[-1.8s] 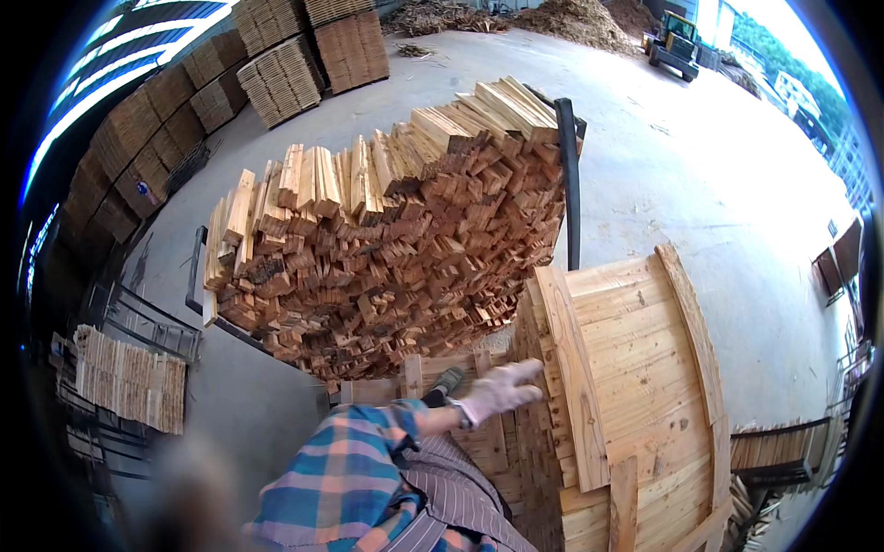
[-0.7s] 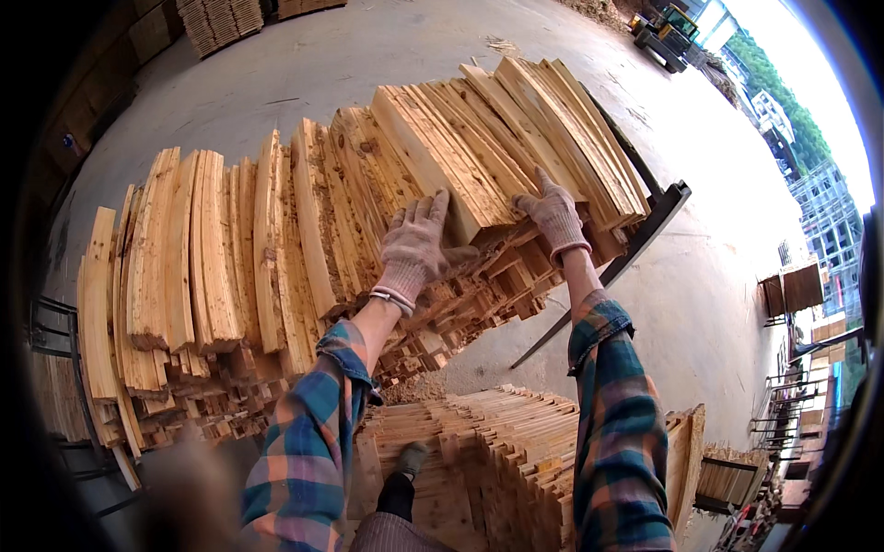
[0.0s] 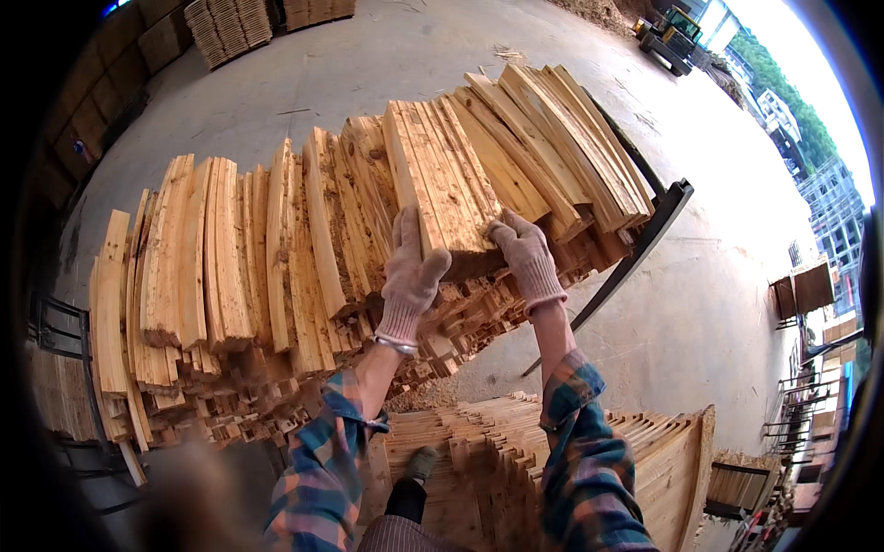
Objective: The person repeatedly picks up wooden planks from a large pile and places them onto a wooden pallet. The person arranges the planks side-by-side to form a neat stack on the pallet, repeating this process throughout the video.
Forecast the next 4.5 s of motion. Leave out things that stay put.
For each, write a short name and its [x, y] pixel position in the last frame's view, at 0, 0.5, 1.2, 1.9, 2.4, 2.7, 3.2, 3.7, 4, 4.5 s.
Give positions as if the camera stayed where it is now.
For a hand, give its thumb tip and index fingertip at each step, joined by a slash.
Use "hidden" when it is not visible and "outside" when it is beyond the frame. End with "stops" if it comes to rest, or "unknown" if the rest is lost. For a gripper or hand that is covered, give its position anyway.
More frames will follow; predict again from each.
thick bundle of wooden planks: [442, 182] [455, 369] outside [637, 549] [634, 538] [637, 550] [626, 545] [627, 540] [626, 536] [631, 525]
pale wooden plank: hidden hidden hidden hidden [648, 487] [667, 504] [666, 501] [630, 468] [647, 474] [635, 483]
left hand: [449, 254]/[408, 211] [410, 455]/[417, 432] outside [639, 532]/[637, 499] [636, 493]/[633, 475] [650, 536]/[665, 502] [659, 526]/[671, 494] [628, 475]/[636, 447] [639, 484]/[641, 462] [618, 497]/[612, 459]
right hand: [496, 229]/[499, 222] [507, 419]/[471, 386] outside outside outside outside outside outside outside outside

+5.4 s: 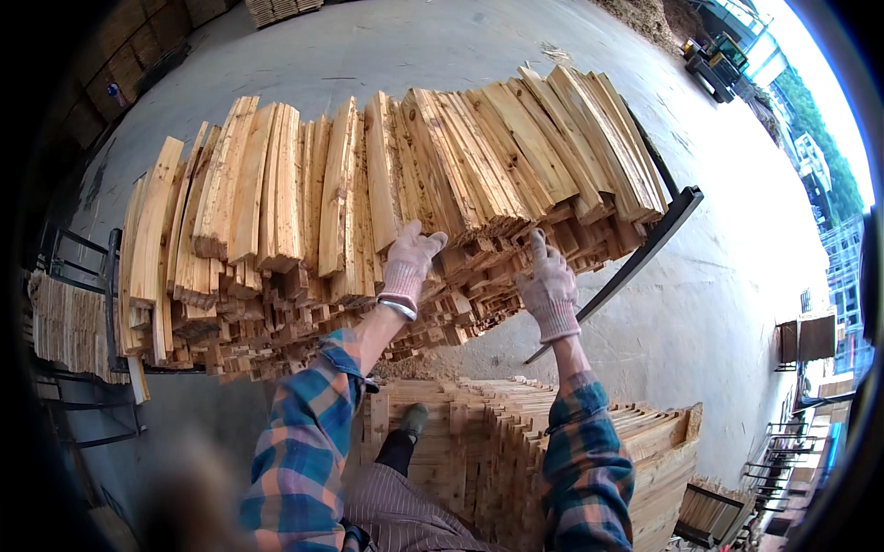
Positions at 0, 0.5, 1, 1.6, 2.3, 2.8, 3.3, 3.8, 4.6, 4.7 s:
small bundle of wooden planks: [463, 163] [446, 149] [446, 159] [455, 156] [452, 364] [501, 476] outside outside outside outside
wooden plank with dark knot: hidden hidden hidden hidden hidden hidden hidden hidden [657, 467] [649, 444]
left hand: [430, 238]/[412, 223] [456, 206]/[442, 214] [448, 203]/[436, 214] [461, 170]/[469, 181] [418, 435]/[429, 417] [477, 485]/[479, 462] outside outside [650, 452]/[651, 438] [644, 431]/[645, 419]
right hand: [509, 277]/[530, 231] [468, 214]/[497, 191] [485, 234]/[496, 196] [479, 170]/[494, 160] [473, 400]/[450, 374] [497, 525]/[508, 481] outside outside outside outside

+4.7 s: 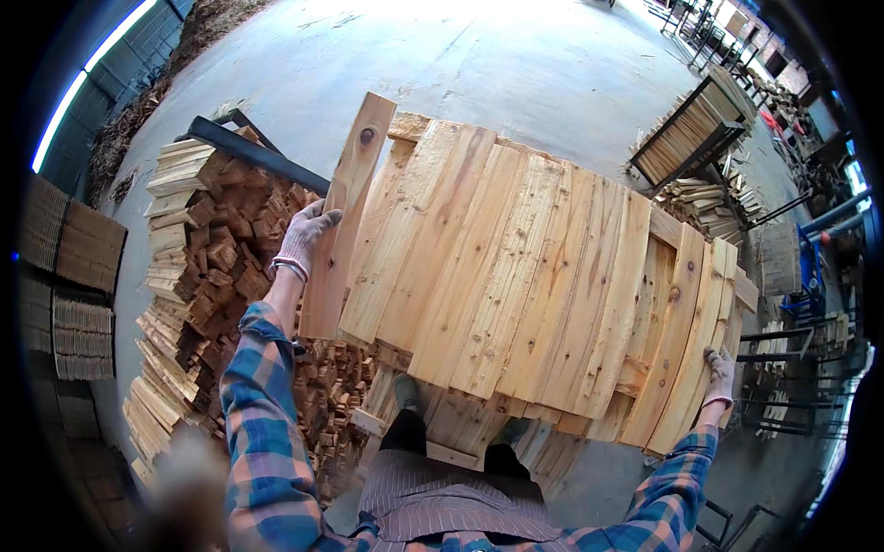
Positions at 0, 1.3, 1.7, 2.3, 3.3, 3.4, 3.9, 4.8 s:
small bundle of wooden planks: [691, 345] [643, 338] [662, 340] stops
reddish wooden plank: [718, 359] [718, 359] [718, 359] [710, 344] [426, 279] [411, 284] [454, 334] [454, 334]
wooden plank with dark knot: [345, 214] [387, 192] [392, 208] [532, 212] stops
left hand: [343, 212]/[347, 204] [343, 193]/[338, 193] [361, 199]/[355, 198] [395, 392]/[379, 375] [263, 440]/[262, 443] [230, 420]/[233, 430] [195, 379]/[183, 395] [188, 376]/[181, 395]
right hand: [714, 353]/[712, 342] [684, 344]/[700, 328] [695, 353]/[705, 337] [696, 373]/[712, 338] [470, 336]/[461, 310] [419, 347]/[410, 305] [228, 398]/[233, 380] [196, 397]/[200, 394]

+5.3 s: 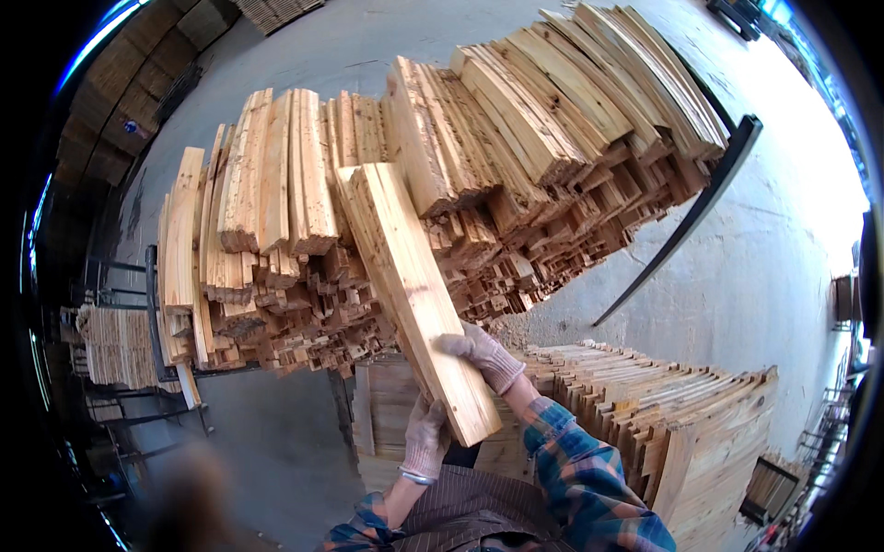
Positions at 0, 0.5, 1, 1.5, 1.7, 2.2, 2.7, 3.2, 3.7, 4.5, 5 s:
narrow bundle of pale planks: [417, 297] [515, 452] outside outside outside outside outside outside stops
reddish wooden plank: [670, 476] [670, 476] [670, 476] [670, 476] [670, 476] [670, 476] [670, 476] [670, 476] [670, 476] [670, 476] [643, 515]
left hand: [438, 406]/[439, 389] [465, 433]/[473, 407] outside outside outside outside/[680, 545] outside/[681, 543] outside/[682, 541] outside/[683, 541] outside/[693, 541] [661, 526]/[677, 509]
right hand: [439, 348]/[433, 331] [518, 538]/[560, 467] outside outside outside outside outside outside outside outside outside

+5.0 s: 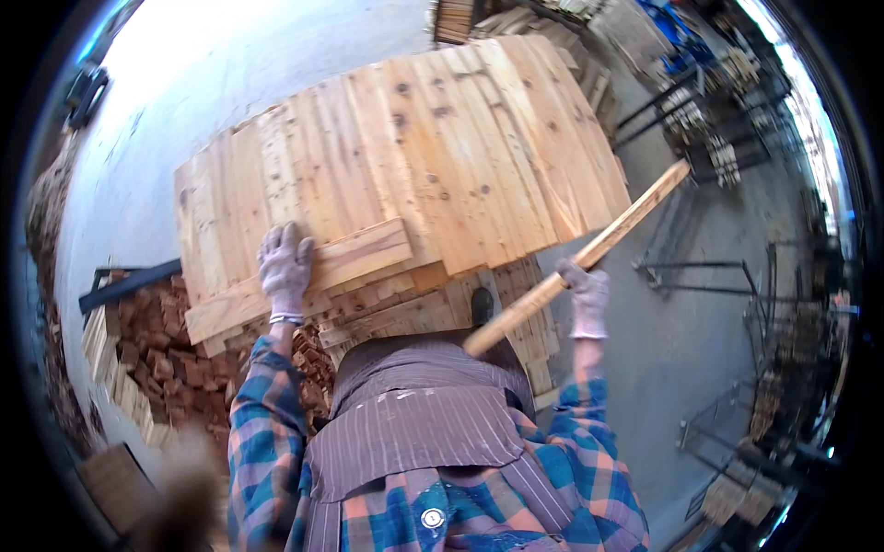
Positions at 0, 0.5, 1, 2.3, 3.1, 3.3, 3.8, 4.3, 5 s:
bundle of knotty planks: hidden hidden hidden outside [257, 543] [249, 543] [245, 547] [272, 525] [97, 396]
light wooden plank: [577, 259] [314, 126] [249, 135] hidden hidden hidden hidden hidden [252, 133]
left hand: [311, 240]/[293, 225] [321, 241]/[301, 228] [329, 239]/[304, 226] [245, 547]/outside [241, 550]/outside [238, 548]/outside [259, 537]/outside [285, 532]/[298, 524] [173, 379]/[171, 369]
right hand: [559, 267]/[568, 260] [343, 150]/[324, 108] [278, 139]/[262, 118] [209, 415]/[196, 405] [240, 540]/[248, 538] [235, 543]/[243, 538] [254, 524]/[254, 520] [270, 509]/[285, 501] [152, 392]/[111, 345]

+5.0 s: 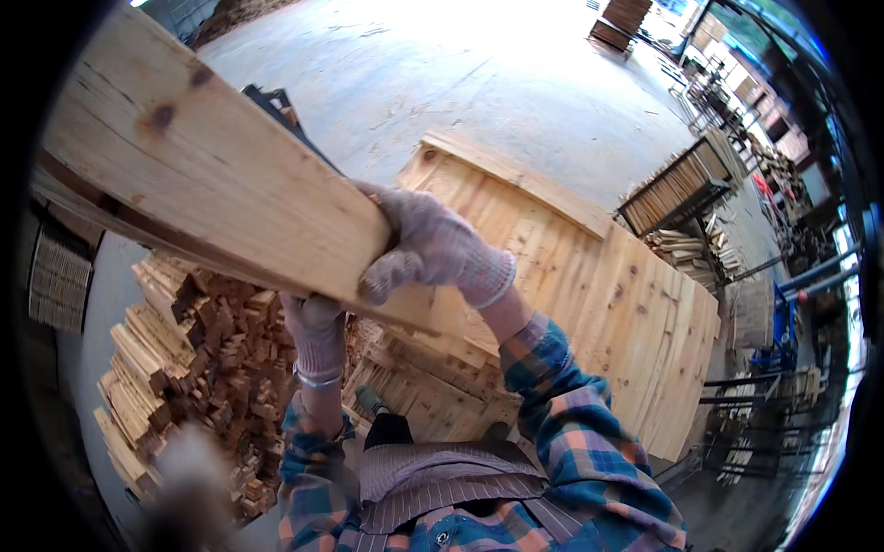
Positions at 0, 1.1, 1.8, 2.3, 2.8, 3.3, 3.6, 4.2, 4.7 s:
bundle of knotty planks: [228, 186] [513, 266] [507, 268] [517, 268] [517, 265] [516, 266] [530, 263] [429, 223] [418, 222]
light wooden plank: hidden [624, 307] [664, 277] [669, 272] stops
light wooden plank: hidden hidden hidden hidden [645, 405] [628, 413] stops
left hand: [317, 281]/[308, 263] [494, 291]/[492, 277] [481, 289]/[474, 271] [496, 282]/[490, 276] [513, 273]/[500, 271] [508, 285]/[500, 284] [537, 286]/[524, 277] [422, 237]/[409, 236] [403, 221]/[399, 214]
right hand: [365, 305]/[328, 193] [617, 325]/[627, 294] [657, 273]/[658, 266] [538, 249]/[553, 243] [644, 422]/[645, 388] [622, 422]/[621, 391] [566, 298]/[568, 283] [488, 254]/[513, 243] [504, 259]/[524, 242]

